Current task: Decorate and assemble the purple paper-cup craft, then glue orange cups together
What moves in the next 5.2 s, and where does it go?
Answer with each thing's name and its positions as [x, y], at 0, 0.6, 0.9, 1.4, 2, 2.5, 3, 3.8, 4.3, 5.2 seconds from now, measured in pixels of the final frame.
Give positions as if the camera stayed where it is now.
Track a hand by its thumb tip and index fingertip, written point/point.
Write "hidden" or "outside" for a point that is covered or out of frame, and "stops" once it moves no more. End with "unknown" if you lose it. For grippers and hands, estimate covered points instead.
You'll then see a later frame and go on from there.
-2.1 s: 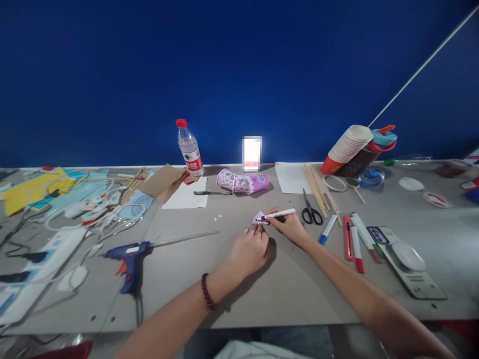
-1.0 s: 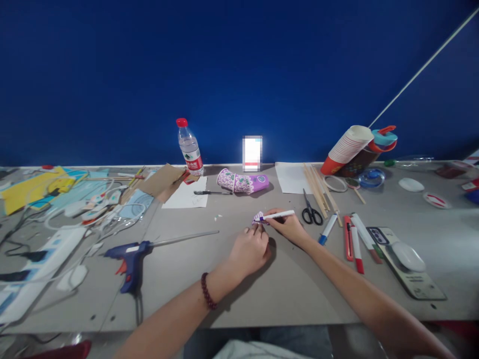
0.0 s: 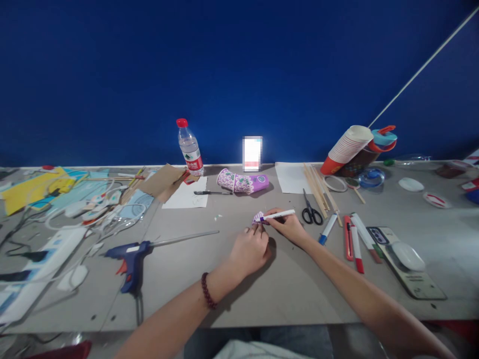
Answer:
white marker with purple band: [278, 214] [278, 214] [287, 209] [296, 207] [293, 209] [290, 212] [291, 215] [285, 220] [277, 219] [269, 240]
left hand: [266, 246]/[265, 236] [267, 245]/[265, 237] [265, 241]/[264, 239] [260, 222]/[256, 223] [261, 222]/[258, 222] [260, 222]/[259, 224] [260, 225]/[261, 226] [259, 222]/[260, 224] [259, 224]/[258, 223] [251, 218]/[261, 226]
right hand: [267, 219]/[265, 218] [266, 218]/[265, 217] [272, 209]/[274, 209] [281, 208]/[283, 208] [275, 211]/[278, 211] [273, 214]/[275, 217] [274, 218]/[274, 220] [272, 221]/[270, 220] [277, 214]/[280, 222] [260, 243]/[268, 247]

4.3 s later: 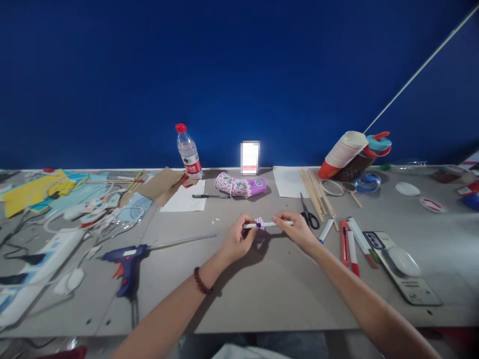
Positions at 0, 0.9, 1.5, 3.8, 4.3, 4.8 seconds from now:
white marker with purple band: [269, 224] [261, 245] [277, 215] stops
small purple-striped paper cutout: [259, 220] [259, 220] [259, 220] hidden [105, 305] [240, 219]
blue hot glue gun: [128, 262] [128, 262] [128, 262] hidden [200, 232] [289, 218]
left hand: [256, 228]/[254, 227] [246, 222]/[257, 230] [243, 217]/[249, 219] unknown
right hand: [273, 218]/[276, 226] [256, 247]/[265, 251] [275, 216]/[279, 222] unknown

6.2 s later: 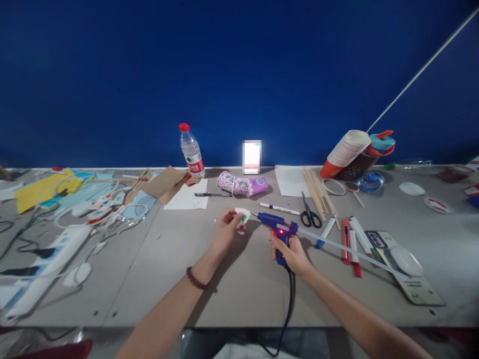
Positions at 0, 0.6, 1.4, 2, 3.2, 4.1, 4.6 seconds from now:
right hand: [271, 236]/[273, 255] [272, 235]/[274, 256] [271, 235]/[275, 258] [272, 236]/[275, 258] [270, 234]/[272, 250] [273, 232]/[272, 242] [272, 234]/[268, 240]

